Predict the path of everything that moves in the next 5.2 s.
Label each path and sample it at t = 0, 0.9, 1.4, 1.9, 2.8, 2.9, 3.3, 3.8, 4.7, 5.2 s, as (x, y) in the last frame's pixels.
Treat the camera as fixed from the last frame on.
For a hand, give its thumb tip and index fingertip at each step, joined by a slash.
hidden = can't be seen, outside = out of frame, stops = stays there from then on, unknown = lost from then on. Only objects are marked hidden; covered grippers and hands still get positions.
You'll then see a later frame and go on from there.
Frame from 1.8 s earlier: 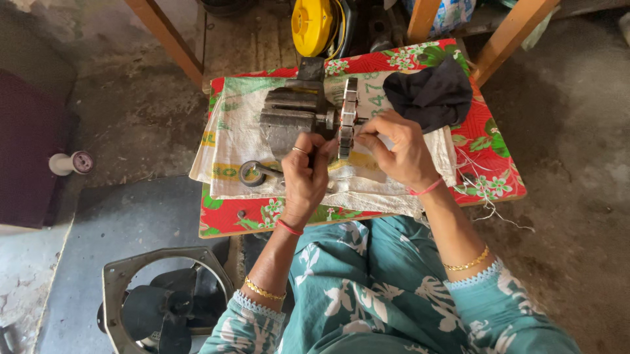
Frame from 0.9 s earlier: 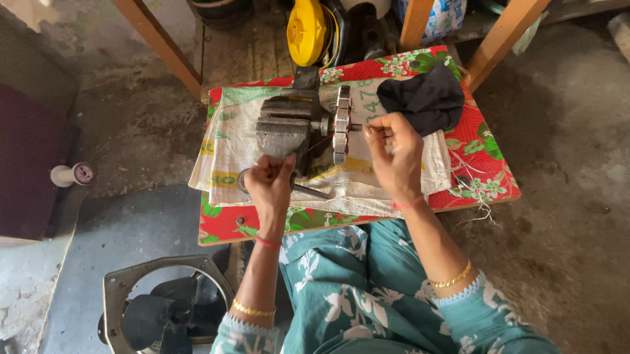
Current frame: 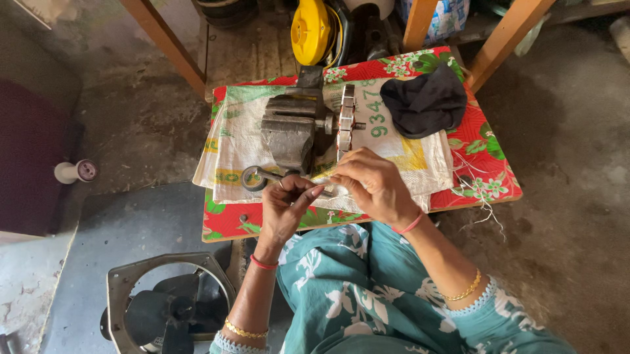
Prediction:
thin copper winding wire: (327, 183) (323, 185) (339, 181) (334, 131) (296, 109) (298, 111) (300, 113) (287, 153) (290, 147) (292, 144)
blue plastic wire spool: hidden hidden hidden hidden hidden hidden hidden hidden (271, 306) (284, 328)
left hand: (318, 189)/(315, 193) (318, 194)/(317, 197) (330, 198)/(329, 201) (327, 133)/(320, 140) (280, 105)/(273, 117) (284, 102)/(276, 115) (286, 107)/(280, 117) (267, 191)/(261, 202) (234, 258)/(233, 258) (279, 163)/(277, 170)
right hand: (337, 179)/(336, 174) (329, 180)/(330, 175) (347, 173)/(347, 167) (358, 137)/(364, 136) (315, 126)/(320, 109) (310, 128)/(316, 118) (314, 119)/(321, 120) (312, 112)/(321, 117) stops

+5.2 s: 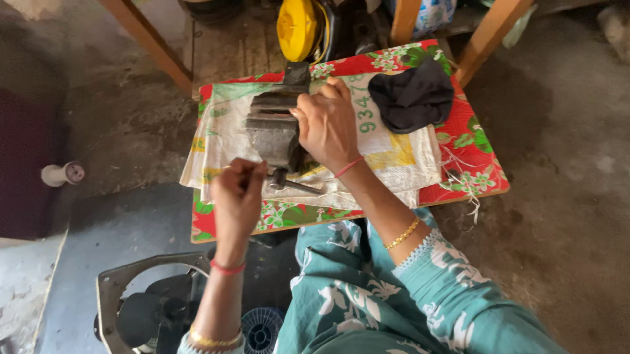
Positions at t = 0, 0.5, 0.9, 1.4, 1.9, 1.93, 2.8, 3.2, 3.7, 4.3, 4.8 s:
thin copper winding wire: (277, 143) (287, 130) (295, 132) (286, 142) (303, 159) (302, 168) (277, 192) (260, 140) (262, 129) (285, 114) (302, 103)
blue plastic wire spool: (262, 331) (262, 331) (262, 331) (262, 331) (262, 331) (262, 331) (272, 323) (293, 251) (285, 233) stops
left hand: (264, 163)/(263, 170) (298, 137)/(300, 139) (302, 142)/(305, 138) (308, 140)/(311, 136) (302, 166)/(307, 173) (297, 180)/(301, 189) (245, 210)/(256, 197) (228, 142)/(235, 144) (238, 129)/(239, 136) (163, 170)/(146, 139) (300, 101)/(301, 103)
right hand: (294, 109)/(304, 115) (280, 121)/(307, 125) (294, 126)/(307, 125) (286, 144)/(304, 135) (293, 123)/(307, 125) (293, 122)/(307, 124) (292, 117)/(306, 121) (292, 116)/(306, 121) (289, 116)/(303, 120) (289, 117)/(302, 121) (299, 117)/(301, 115)

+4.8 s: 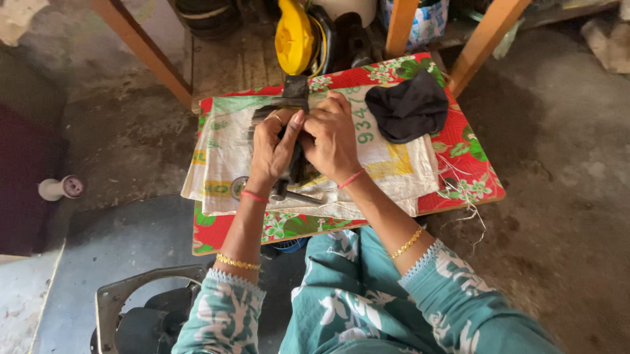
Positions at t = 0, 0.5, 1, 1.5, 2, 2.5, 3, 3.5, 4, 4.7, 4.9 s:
thin copper winding wire: (302, 116) (298, 109) (293, 112) (302, 122) (311, 132) (319, 142) (319, 136) (319, 135) (320, 132) (320, 137) (319, 138)
left hand: (300, 114)/(301, 116) (297, 98)/(301, 121) (284, 101)/(288, 113) (235, 153)/(215, 161) (305, 117)/(297, 94) (313, 153)/(317, 140) (315, 138)/(311, 136) (312, 139)/(310, 136) (315, 137)/(308, 135) (314, 142)/(306, 140) (313, 144)/(305, 142)
right hand: (300, 129)/(302, 127) (291, 139)/(300, 127) (292, 134)/(297, 119) (300, 127)/(298, 127) (309, 117)/(307, 107) (340, 145)/(339, 141) stops

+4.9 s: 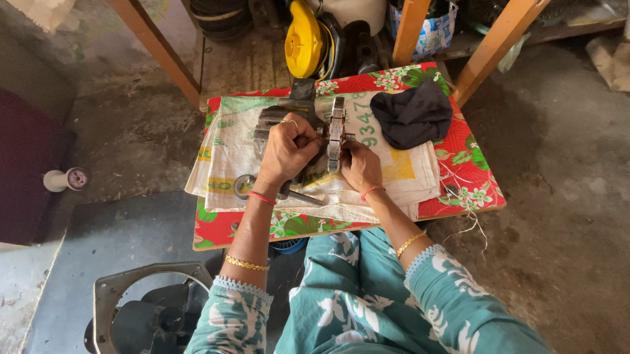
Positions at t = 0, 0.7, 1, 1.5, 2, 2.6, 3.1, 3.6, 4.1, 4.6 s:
thin copper winding wire: (324, 139) (326, 158) (327, 159) (331, 163) (334, 167) (334, 162) (344, 141) (345, 133) (335, 130) (319, 141)
left hand: (318, 144)/(310, 142) (313, 176)/(328, 157) (313, 180)/(328, 154) (327, 184)/(331, 163) (335, 185)/(337, 166) (334, 181)/(336, 166) (356, 168)/(350, 167) (346, 145)/(344, 144) (334, 129)/(322, 132) (308, 143)/(302, 148)

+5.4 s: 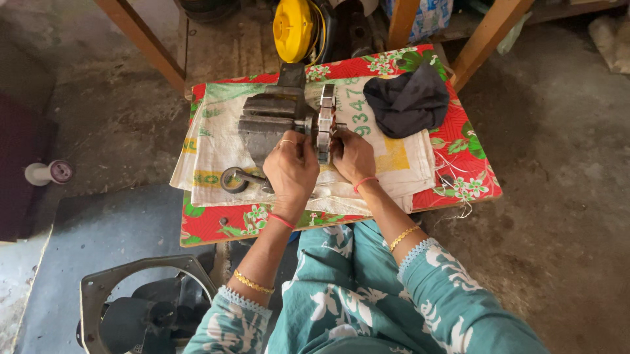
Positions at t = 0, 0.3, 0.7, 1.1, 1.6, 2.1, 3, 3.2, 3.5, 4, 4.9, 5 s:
thin copper winding wire: (311, 139) (311, 146) (320, 155) (321, 156) (322, 154) (326, 159) (341, 143) (335, 129) (336, 124) (321, 135) (313, 139) (315, 150)
left hand: (308, 138)/(303, 142) (304, 145)/(302, 155) (319, 164)/(319, 163) (320, 167)/(320, 161) (322, 168)/(324, 157) (329, 168)/(328, 157) (370, 172)/(353, 157) (344, 143)/(339, 137) (336, 124)/(334, 121) (316, 136)/(311, 143) (311, 141)/(307, 148) (311, 152)/(311, 150)

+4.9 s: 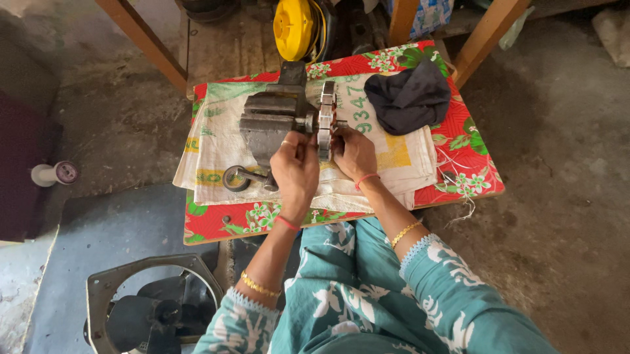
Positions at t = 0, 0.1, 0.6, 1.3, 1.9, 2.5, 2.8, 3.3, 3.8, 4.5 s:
thin copper winding wire: (314, 137) (316, 148) (323, 148) (341, 143) (336, 131) (314, 127) (316, 132) (316, 144) (318, 146) (338, 149)
left hand: (312, 139)/(308, 146) (312, 150)/(312, 147) (324, 163)/(322, 157) (356, 163)/(349, 141) (334, 134)/(333, 133) (307, 127)/(301, 133) (311, 134)/(305, 144) (310, 150)/(313, 147) (319, 167)/(317, 146) (365, 176)/(339, 149)

